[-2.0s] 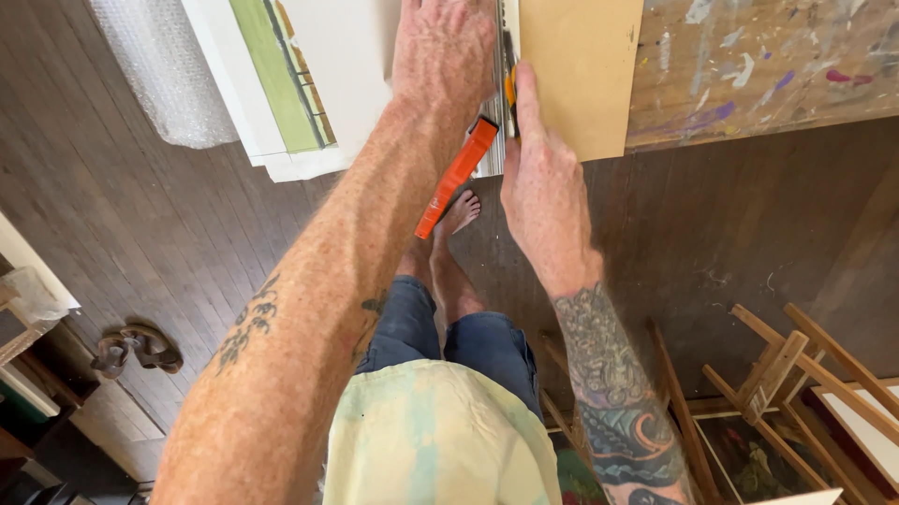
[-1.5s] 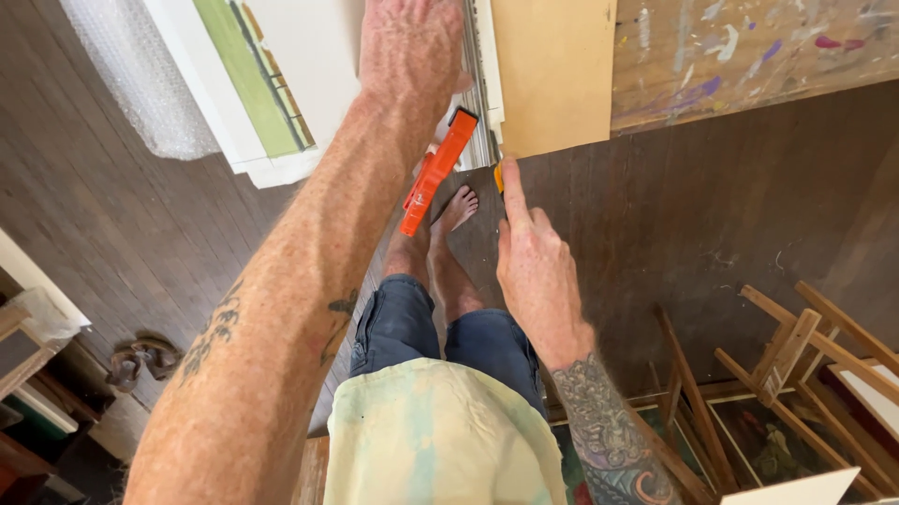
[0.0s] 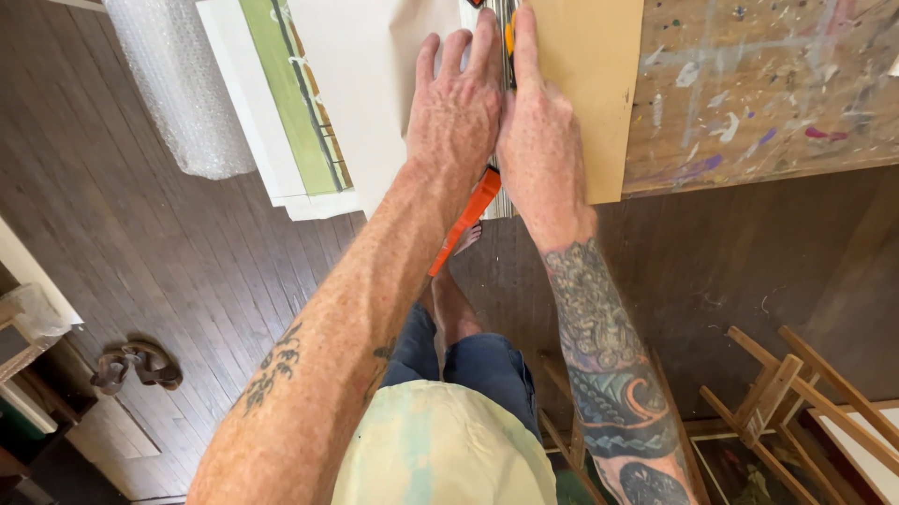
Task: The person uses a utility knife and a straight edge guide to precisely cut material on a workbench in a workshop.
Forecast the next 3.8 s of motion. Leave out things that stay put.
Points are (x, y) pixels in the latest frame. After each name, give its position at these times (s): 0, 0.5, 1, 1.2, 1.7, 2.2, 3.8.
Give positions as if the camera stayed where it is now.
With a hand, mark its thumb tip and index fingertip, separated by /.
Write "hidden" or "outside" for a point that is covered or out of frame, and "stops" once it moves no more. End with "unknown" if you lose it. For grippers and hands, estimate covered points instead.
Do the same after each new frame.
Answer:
yellow and black utility knife: (510, 43) (516, 140) (523, 220) (524, 237) (536, 42) (509, 9) (529, 239)
left hand: (487, 87)/(489, 24) (480, 110)/(489, 36) (500, 145)/(491, 38) (498, 145)/(489, 39) (466, 116)/(488, 29) (486, 99)/(492, 31) (497, 147)/(492, 30)
right hand: (506, 93)/(525, 8) (520, 189)/(532, 115) (522, 264)/(533, 204) (523, 280)/(534, 220) (530, 95)/(555, 7) (509, 65)/outside (529, 278)/(541, 213)

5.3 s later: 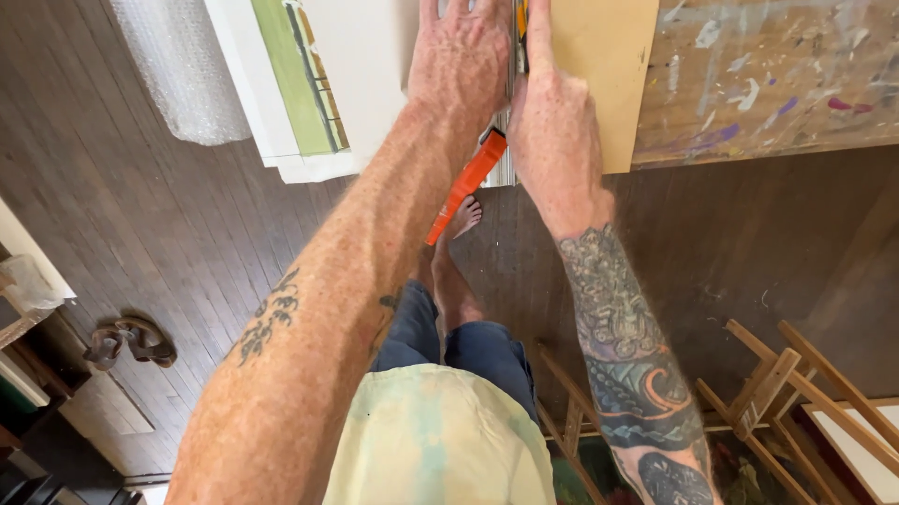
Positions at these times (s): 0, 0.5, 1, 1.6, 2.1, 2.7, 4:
yellow and black utility knife: (521, 24) (528, 144) (535, 206) outside outside outside (542, 203)
right hand: (530, 85)/outside (527, 196)/(544, 124) (534, 247)/(544, 183) (543, 19)/outside (527, 13)/outside (525, 26)/outside (539, 255)/(549, 191)

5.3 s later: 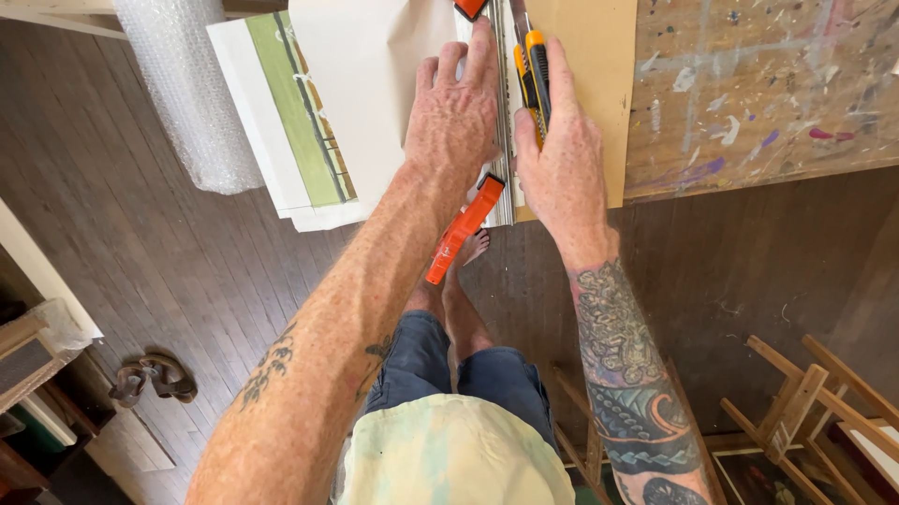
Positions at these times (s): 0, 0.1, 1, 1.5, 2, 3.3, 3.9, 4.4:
yellow and black utility knife: (532, 70) (527, 66) (525, 58) (506, 31) (502, 58) (534, 248) (510, 27) (505, 24)
left hand: (485, 140)/(487, 36) (484, 135)/(487, 35) (494, 142)/(487, 36) (488, 109)/(495, 51) (483, 102)/(486, 52) (501, 157)/(488, 49) (485, 105)/(486, 37) (494, 106)/(491, 40)
right hand: (521, 113)/(549, 35) (517, 111)/(545, 33) (518, 104)/(544, 20) (510, 80)/outside (504, 108)/(517, 25) (535, 291)/(542, 226) (512, 74)/outside (509, 71)/outside

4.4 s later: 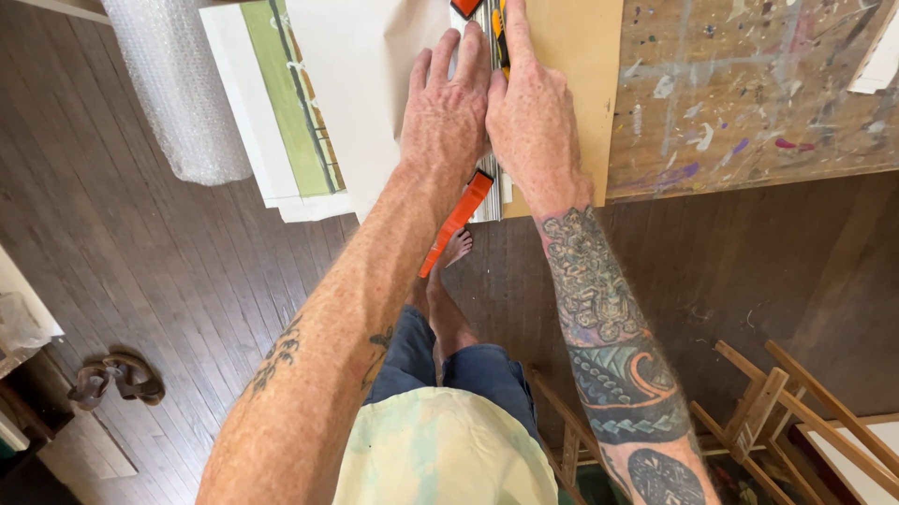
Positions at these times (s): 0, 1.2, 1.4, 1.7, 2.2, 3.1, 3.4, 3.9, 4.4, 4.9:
yellow and black utility knife: (500, 31) (515, 216) (515, 237) (546, 168) (504, 26) (502, 88) (510, 157) (517, 234) (536, 81) (504, 20)
left hand: (485, 109)/(484, 46) (493, 153)/(482, 71) unknown
right hand: (502, 75)/outside (517, 260)/(524, 200) (520, 279)/(526, 219) (538, 208)/(563, 137) (502, 74)/outside (506, 140)/(519, 65) (515, 205)/(524, 137) (516, 276)/(523, 220) (527, 122)/(556, 45) (503, 67)/outside

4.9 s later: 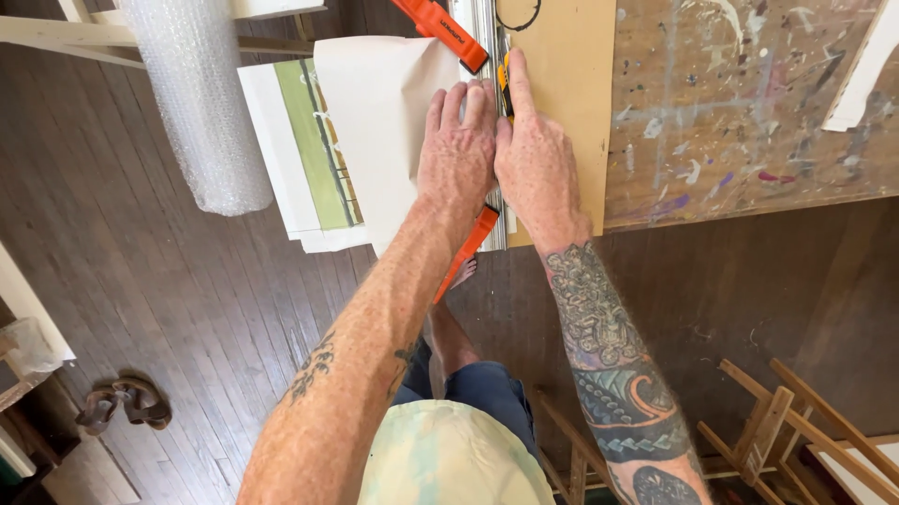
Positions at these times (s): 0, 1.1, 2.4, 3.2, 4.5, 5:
yellow and black utility knife: (504, 81) (504, 101) (545, 269) (507, 84) (523, 254) (558, 252)
left hand: (492, 140)/(486, 80) (491, 137)/(486, 79) (495, 191)/(487, 77) (485, 151)/(488, 76) (497, 190)/(492, 80) (496, 186)/(490, 75)
right hand: (504, 121)/(517, 48) (508, 140)/(518, 71) (540, 301)/(550, 242) (506, 118)/(522, 50) (528, 291)/(529, 238) (554, 287)/(568, 227)

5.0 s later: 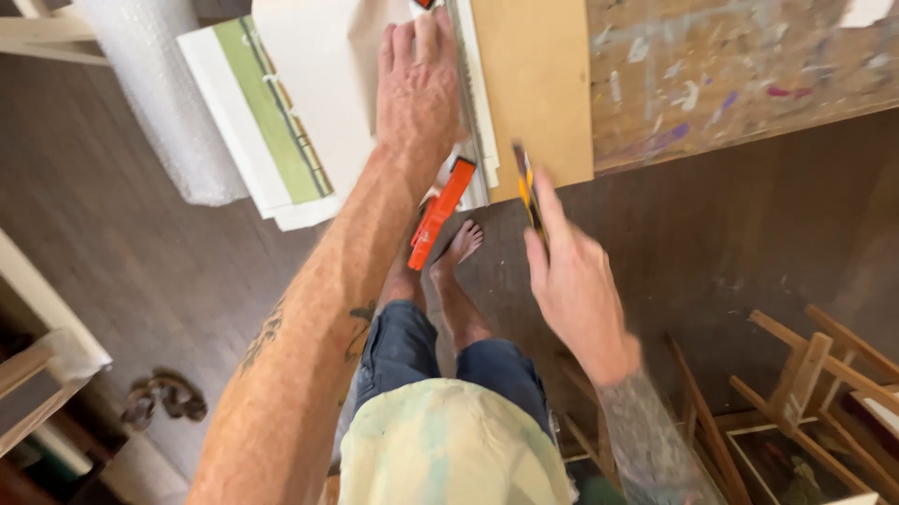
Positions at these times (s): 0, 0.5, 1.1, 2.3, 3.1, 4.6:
yellow and black utility knife: (530, 198) (462, 11) (460, 36) (507, 222) outside (499, 214)
left hand: (471, 142)/(446, 15) (449, 113)/(443, 14) (467, 73)/(447, 16) (470, 145)/(447, 15) (453, 81)/(437, 2) unknown
right hand: (529, 237)/(538, 169) (472, 62)/outside (470, 72)/outside (519, 265)/(510, 204) (454, 39)/outside (515, 259)/(507, 197)

